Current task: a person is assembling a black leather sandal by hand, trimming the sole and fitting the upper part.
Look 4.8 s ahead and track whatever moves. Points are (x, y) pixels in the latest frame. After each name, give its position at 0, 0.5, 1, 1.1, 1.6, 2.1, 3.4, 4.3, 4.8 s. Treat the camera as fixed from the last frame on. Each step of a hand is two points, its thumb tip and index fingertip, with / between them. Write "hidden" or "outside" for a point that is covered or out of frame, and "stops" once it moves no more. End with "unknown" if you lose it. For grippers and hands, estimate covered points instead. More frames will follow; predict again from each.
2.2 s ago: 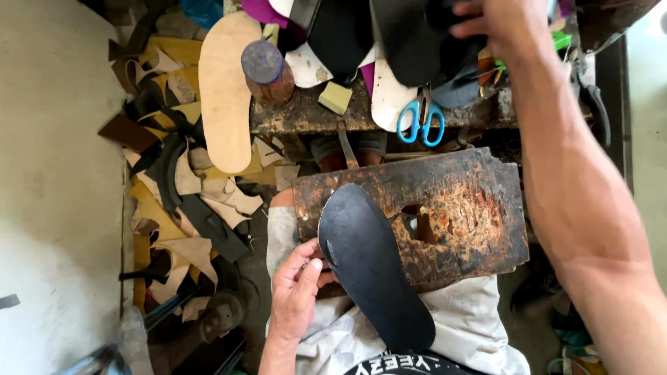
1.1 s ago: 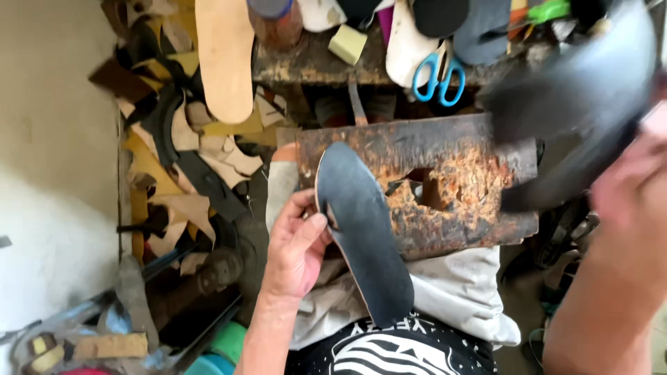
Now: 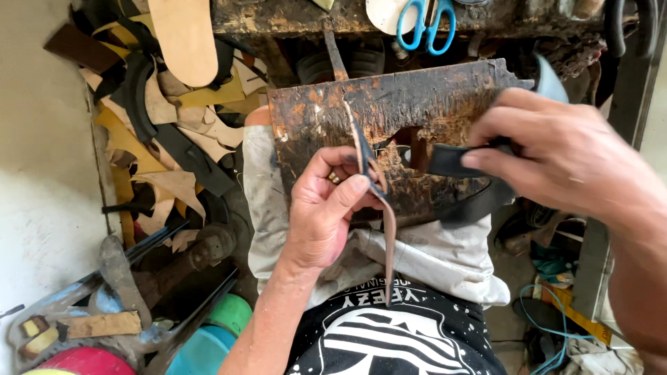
black and tan sandal insole: (379, 196) (390, 197) (405, 189) (399, 193) (392, 188) (390, 190) (328, 180) (335, 197) (334, 203)
black leather sandal upper: (490, 167) (456, 165) (471, 169) (467, 171) (454, 170) (442, 183) (457, 136) (452, 154) (452, 154)
left hand: (362, 182)/(362, 159) (381, 178)/(378, 159) (386, 178)/(378, 140) (393, 177)/(374, 126) (393, 197)/(394, 160) (397, 199)/(399, 184) (288, 191)/(289, 181) (288, 203)/(292, 194) (293, 220)/(294, 215)
right hand: (469, 161)/(474, 147) (451, 174)/(465, 160) (454, 176)/(462, 155) (454, 184)/(460, 158) (428, 188)/(439, 165) (417, 188)/(424, 172) (423, 158)/(427, 162) unknown

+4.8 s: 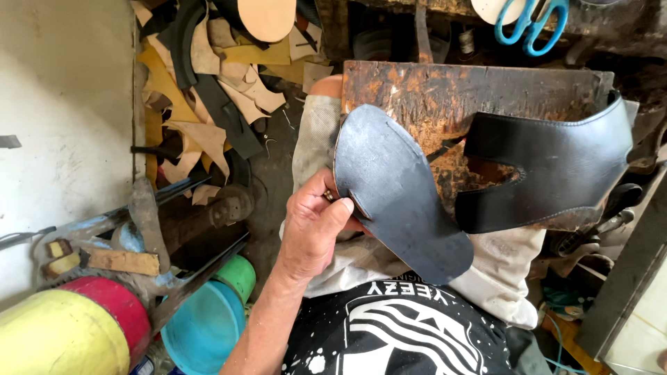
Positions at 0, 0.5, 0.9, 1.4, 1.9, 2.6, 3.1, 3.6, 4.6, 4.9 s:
black and tan sandal insole: (398, 193) (391, 198) (387, 200) (350, 217) (282, 187) (376, 158) (353, 143) (350, 148) (361, 150) (361, 153)
green utility knife: hidden (629, 207) (473, 239) (437, 251) (395, 211) (470, 103) (456, 160) (460, 257) (451, 235) (447, 228)
left hand: (351, 201)/(352, 196) (344, 210)/(341, 211) (343, 212)/(344, 204) (314, 265)/(319, 235) (244, 265)/(231, 224) (278, 201)/(317, 198) (348, 196)/(355, 190) (347, 192)/(354, 182) (353, 195)/(351, 194) (354, 194)/(353, 195)

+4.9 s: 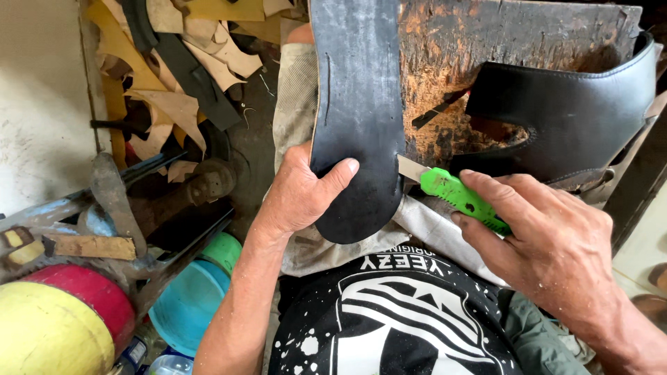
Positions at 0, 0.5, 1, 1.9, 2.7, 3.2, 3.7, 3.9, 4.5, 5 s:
black and tan sandal insole: (357, 112) (357, 114) (356, 115) (365, 118) (368, 118) (360, 122) (362, 126) (362, 128) (367, 116) (359, 112)
green utility knife: (459, 196) (446, 186) (459, 192) (456, 180) (481, 190) (471, 183) (453, 173) (452, 171) (478, 192) (457, 173)
left hand: (351, 161)/(349, 163) (353, 161)/(353, 158) (353, 157)/(355, 154) (362, 168)/(357, 170) (364, 164)/(355, 175) (359, 165)/(361, 161) (359, 169)/(355, 172) (360, 165)/(357, 168) (365, 167)/(360, 172) (360, 166)/(354, 175)
right hand: (461, 212)/(469, 170) (447, 200)/(454, 162) (467, 207)/(474, 168) (463, 197)/(470, 161) (495, 216)/(495, 165) (485, 204)/(483, 157) (465, 194)/(463, 150) (463, 189)/(459, 144) (492, 218)/(493, 166) (466, 194)/(467, 151)

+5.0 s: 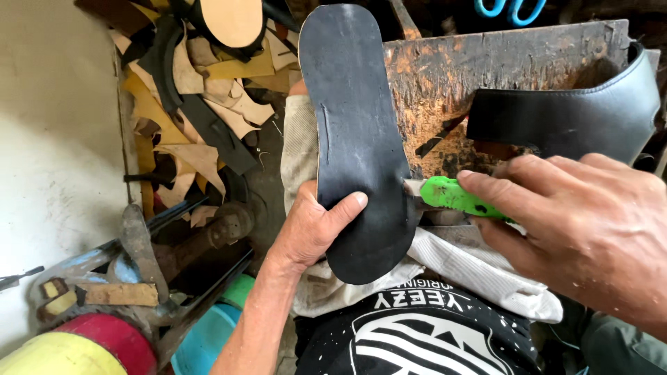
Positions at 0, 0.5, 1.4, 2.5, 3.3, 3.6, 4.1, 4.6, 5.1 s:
black and tan sandal insole: (359, 146) (364, 147) (367, 152) (357, 146) (359, 157) (358, 156) (356, 156) (363, 156) (365, 159)
green utility knife: (459, 197) (483, 207) (470, 199) (493, 196) (489, 207) (465, 194) (489, 198) (468, 198) outside
left hand: (363, 197)/(359, 207) (366, 194)/(363, 200) (365, 194)/(365, 199) (361, 191)/(361, 197) (361, 194)/(364, 197) (362, 194)/(359, 204) (360, 194)/(364, 198) (364, 191)/(360, 201) (366, 195)/(371, 192)
right hand: (471, 217)/(466, 174) (497, 232)/(489, 183) (488, 220)/(470, 172) (512, 223)/(503, 172) (508, 231)/(497, 180) (481, 220)/(468, 173) (507, 229)/(497, 172) (487, 229)/(477, 173) outside

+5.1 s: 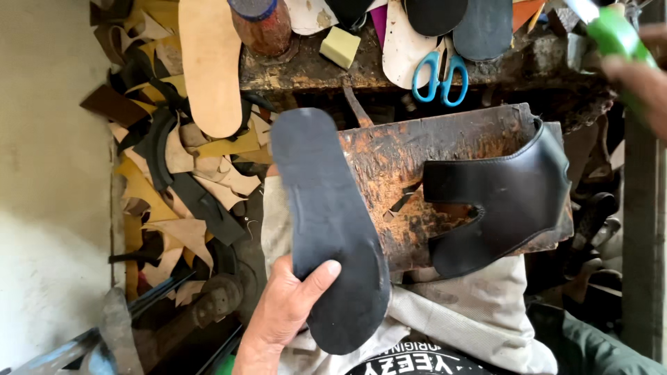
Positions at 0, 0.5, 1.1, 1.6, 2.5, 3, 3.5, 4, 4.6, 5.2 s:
black and tan sandal insole: (331, 229) (336, 229) (331, 239) (341, 211) (319, 188) (315, 239) (316, 283) (330, 275) (339, 271) (345, 243)
black leather sandal upper: (502, 203) (502, 203) (502, 203) (502, 203) (502, 203) (483, 227) (470, 228) (452, 229) (436, 290) (435, 303)
green utility knife: (617, 42) (560, 40) (560, 63) stops
left hand: (334, 262)/(342, 258) (326, 247)/(339, 264) (320, 256)/(332, 267) (295, 332)/(326, 260) (307, 257)/(322, 248) (259, 266)/(267, 255) (291, 273)/(290, 268) (317, 262)/(316, 260) (332, 258)/(335, 251) (357, 258)/(349, 250)
right hand: (604, 67)/(623, 32) (564, 25)/(574, 29) (371, 269)/(357, 245) (378, 255)/(382, 229) (421, 263)/(423, 246) (462, 203)/(478, 170) unknown

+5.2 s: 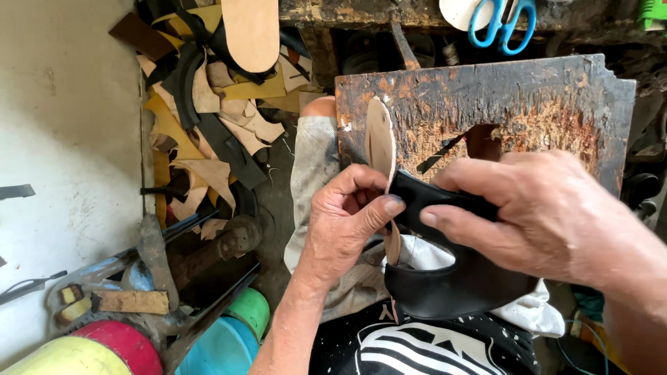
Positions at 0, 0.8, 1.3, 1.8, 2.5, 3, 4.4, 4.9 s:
black and tan sandal insole: (387, 187) (425, 206) (405, 201) (393, 202) (399, 202) (401, 205) (401, 195) (402, 195)
black leather sandal upper: (469, 255) (505, 274) (470, 263) (457, 271) (456, 277) (454, 283) (460, 262) (468, 258)
left hand: (399, 203)/(390, 195) (423, 211)/(398, 121) (417, 187)/(377, 155) (405, 176)/(364, 164) (402, 160)/(368, 167) (407, 163)/(371, 168) (411, 157)/(370, 161) (406, 154)/(369, 161)
right hand: (435, 219)/(451, 197) (484, 233)/(473, 222) (457, 220)/(461, 219) (439, 217)/(438, 225) (445, 210)/(435, 230) (442, 219)/(443, 236) (444, 210)/(444, 221) (443, 208)/(431, 210)

